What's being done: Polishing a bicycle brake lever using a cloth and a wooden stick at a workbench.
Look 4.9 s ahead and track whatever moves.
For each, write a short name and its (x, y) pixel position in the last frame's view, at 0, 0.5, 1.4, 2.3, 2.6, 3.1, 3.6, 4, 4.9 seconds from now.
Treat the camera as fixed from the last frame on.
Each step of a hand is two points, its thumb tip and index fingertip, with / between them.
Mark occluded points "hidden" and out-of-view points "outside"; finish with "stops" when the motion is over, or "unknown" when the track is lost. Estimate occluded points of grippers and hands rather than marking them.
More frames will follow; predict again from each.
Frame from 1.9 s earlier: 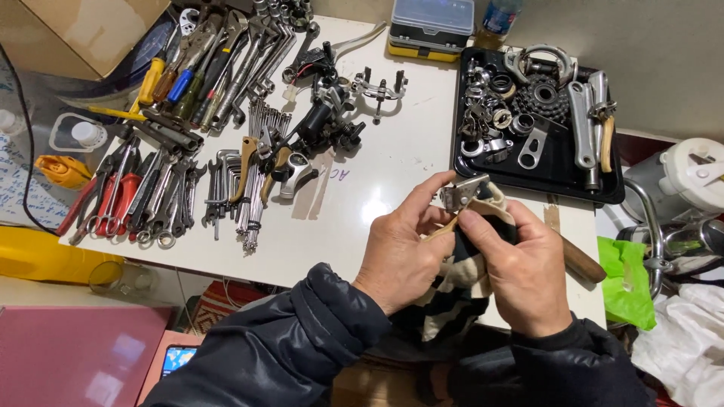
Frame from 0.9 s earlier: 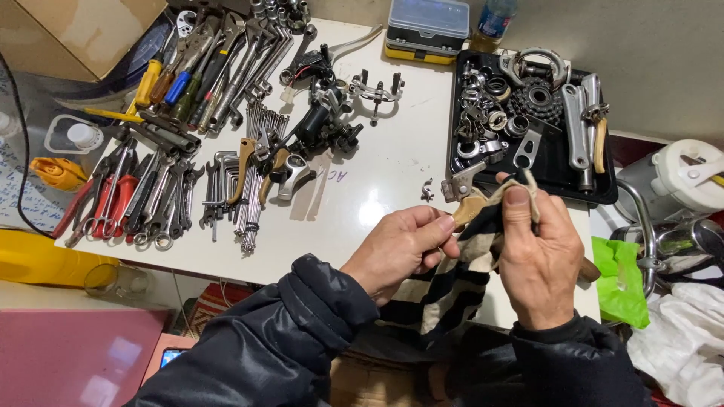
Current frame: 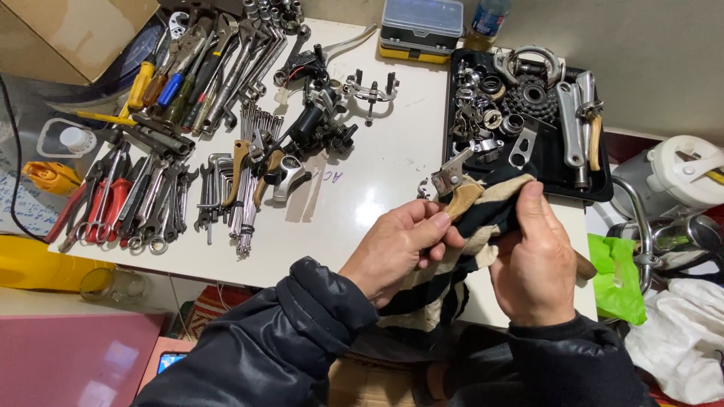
tan brake lever with metal bracket: (464, 194) (462, 193) (463, 204) (459, 207) (476, 219) (477, 217) (457, 203) (459, 209) (440, 192)
black and cream striped cloth: (473, 237) (462, 252) (478, 237) (481, 234) (494, 236) (493, 234) (473, 241) (473, 242) (462, 245)
left hand: (448, 217)/(450, 229) (446, 217)/(450, 228) (463, 231)/(463, 235) (467, 234)/(463, 243) (480, 246)/(475, 253) (476, 241)/(477, 248) (456, 224)/(456, 253) (451, 223)/(455, 255) (423, 200)/(441, 215)
right hand: (536, 184)/(494, 179) (469, 225)/(468, 198) (479, 202)/(487, 195) (469, 218)/(481, 197) (505, 192)/(496, 211) (502, 191)/(500, 194) (471, 206)/(479, 194) (480, 200)/(484, 189) (517, 191)/(522, 186)

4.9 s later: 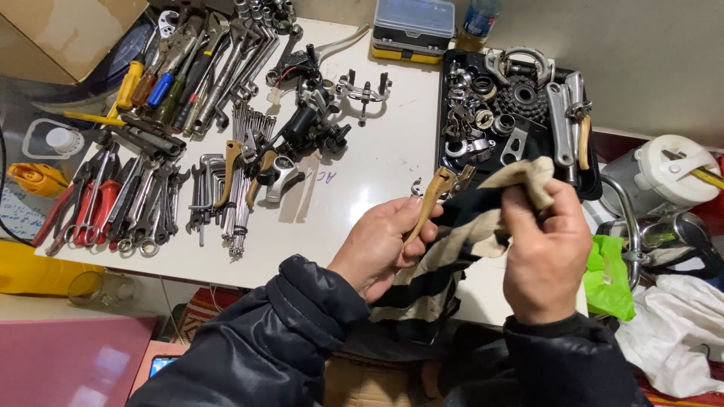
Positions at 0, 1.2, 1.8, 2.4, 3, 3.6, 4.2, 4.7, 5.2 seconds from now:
tan brake lever with metal bracket: (436, 190) (446, 198) (459, 223) hidden hidden (454, 215) (456, 206) (457, 198) (453, 195)
black and cream striped cloth: (458, 243) (457, 253) (465, 256) (460, 263) (457, 268) (468, 248) (464, 254) (474, 237) (476, 227)
left hand: (419, 198)/(437, 213) (427, 205)/(440, 225) (456, 229)/(460, 257) (451, 227)/(447, 255) (449, 232)/(451, 262) (443, 219)/(446, 250) (453, 227)/(455, 256) (449, 225)/(457, 212) (443, 217)/(447, 213)
right hand: (512, 189)/(516, 184) (499, 188)/(497, 179) (504, 173)/(483, 199) (471, 222)/(462, 209) (462, 230)/(458, 215) (519, 181)/(508, 188) (475, 187)/(468, 197) (541, 175)/(532, 177) (530, 185)/(508, 185)

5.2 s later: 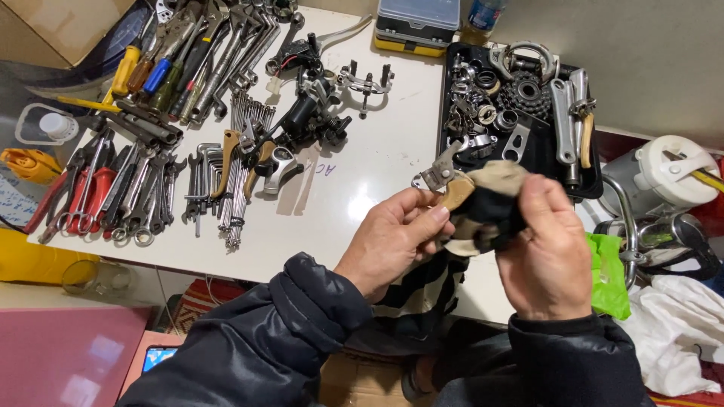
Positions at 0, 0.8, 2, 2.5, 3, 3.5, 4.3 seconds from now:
tan brake lever with metal bracket: (455, 191) (458, 197) (453, 199) (424, 188) (413, 182) (440, 187) (449, 195)
black and cream striped cloth: (477, 224) (460, 258) (479, 233) (476, 238) (469, 258) (476, 237) (476, 240)
left hand: (444, 213)/(448, 209) (461, 234)/(454, 230) (456, 218)/(447, 211) (451, 214)/(455, 206) (434, 201)/(436, 204) (435, 204)/(439, 210) (454, 226)/(446, 230)
right hand: (533, 182)/(511, 182) (479, 199)/(490, 196) (531, 183)/(521, 177) (522, 188)/(494, 180) (473, 233)/(436, 194) (471, 198)/(460, 178) (458, 228)/(460, 187)

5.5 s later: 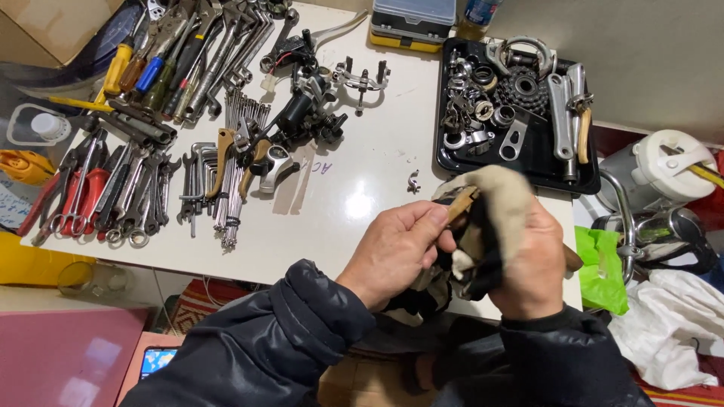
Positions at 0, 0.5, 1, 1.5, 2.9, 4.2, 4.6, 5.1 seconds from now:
tan brake lever with metal bracket: (459, 205) (422, 180) (454, 190) (451, 195) (431, 208) (364, 132) (395, 147) (401, 156)
black and cream striped cloth: (484, 237) (496, 232) (503, 233) (491, 227) (506, 230) (465, 219) (409, 234) (405, 244)
left hand: (443, 210)/(456, 235) (443, 190)/(439, 209) (452, 202)/(453, 205) (483, 257)/(459, 219) (448, 254)/(437, 236) (394, 165)/(381, 161) (417, 190)/(404, 180) (415, 203)/(407, 190)
right hand: (495, 178)/(467, 181) (520, 192)/(484, 182) (492, 206)/(472, 198) (485, 225)/(470, 216) (532, 200)/(512, 186) (517, 225)/(533, 168) (440, 251)/(478, 170) (438, 247)/(431, 243)

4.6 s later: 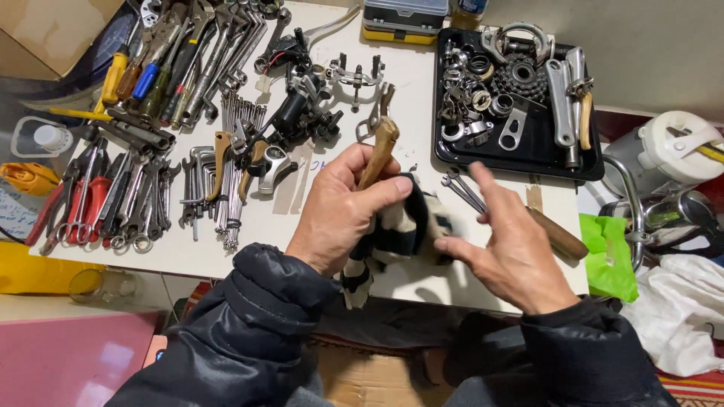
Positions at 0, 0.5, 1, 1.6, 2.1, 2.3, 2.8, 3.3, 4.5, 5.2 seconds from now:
tan brake lever with metal bracket: (384, 141) (390, 150) (409, 159) (443, 186) (439, 190) (451, 195) (449, 193) (434, 193) (445, 192) (445, 185)
black and cream striped cloth: (402, 228) (400, 238) (454, 211) (457, 221) (453, 207) (465, 210) (466, 211) (454, 203) (461, 223) (454, 229)
left hand: (408, 183)/(395, 174) (407, 196)/(398, 183) (396, 169)/(410, 196) (438, 199)/(448, 211) (436, 204)/(448, 214) (438, 206)/(448, 216) (440, 209)/(452, 212) (429, 221)/(432, 234) (430, 205)/(436, 212) (438, 197)/(446, 201)
right hand: (437, 244)/(472, 161) (435, 240)/(428, 237) (497, 196)/(488, 159) (483, 166)/(481, 167) (466, 167)/(463, 163) (495, 161)/(488, 153) (480, 164)/(483, 164) (449, 184)/(446, 162) (492, 169)/(479, 155) (461, 181)/(466, 184)

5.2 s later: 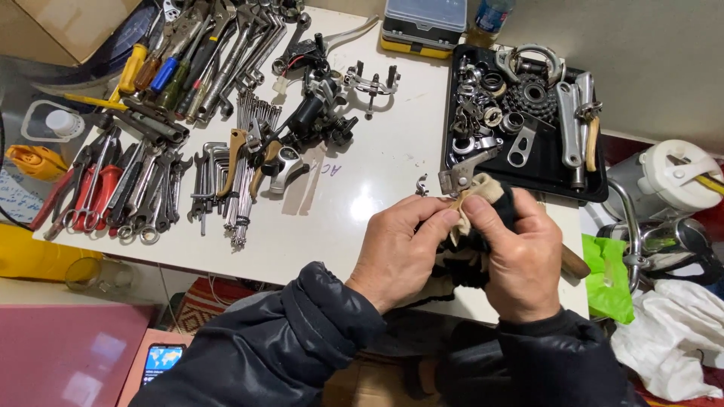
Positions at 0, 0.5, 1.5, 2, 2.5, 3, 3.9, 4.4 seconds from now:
tan brake lever with metal bracket: (460, 197) (461, 195) (463, 204) (461, 198) (449, 190) (442, 212) (457, 196) (454, 201)
black and cream striped cloth: (466, 240) (464, 243) (473, 250) (469, 240) (449, 241) (457, 239) (443, 250) (458, 237)
left hand: (453, 208)/(460, 212) (452, 204)/(458, 206) (450, 210)/(457, 206) (447, 200)/(462, 203) (434, 200)/(452, 210) (437, 188)/(459, 215) (434, 204)/(455, 211) (444, 209)/(463, 211)
right hand: (475, 194)/(480, 197) (484, 180)/(473, 200) (486, 191)/(482, 196) (503, 189)/(495, 180) (458, 210)/(447, 205) (465, 203)/(476, 179) (454, 220)/(459, 226) (477, 190)/(480, 195)

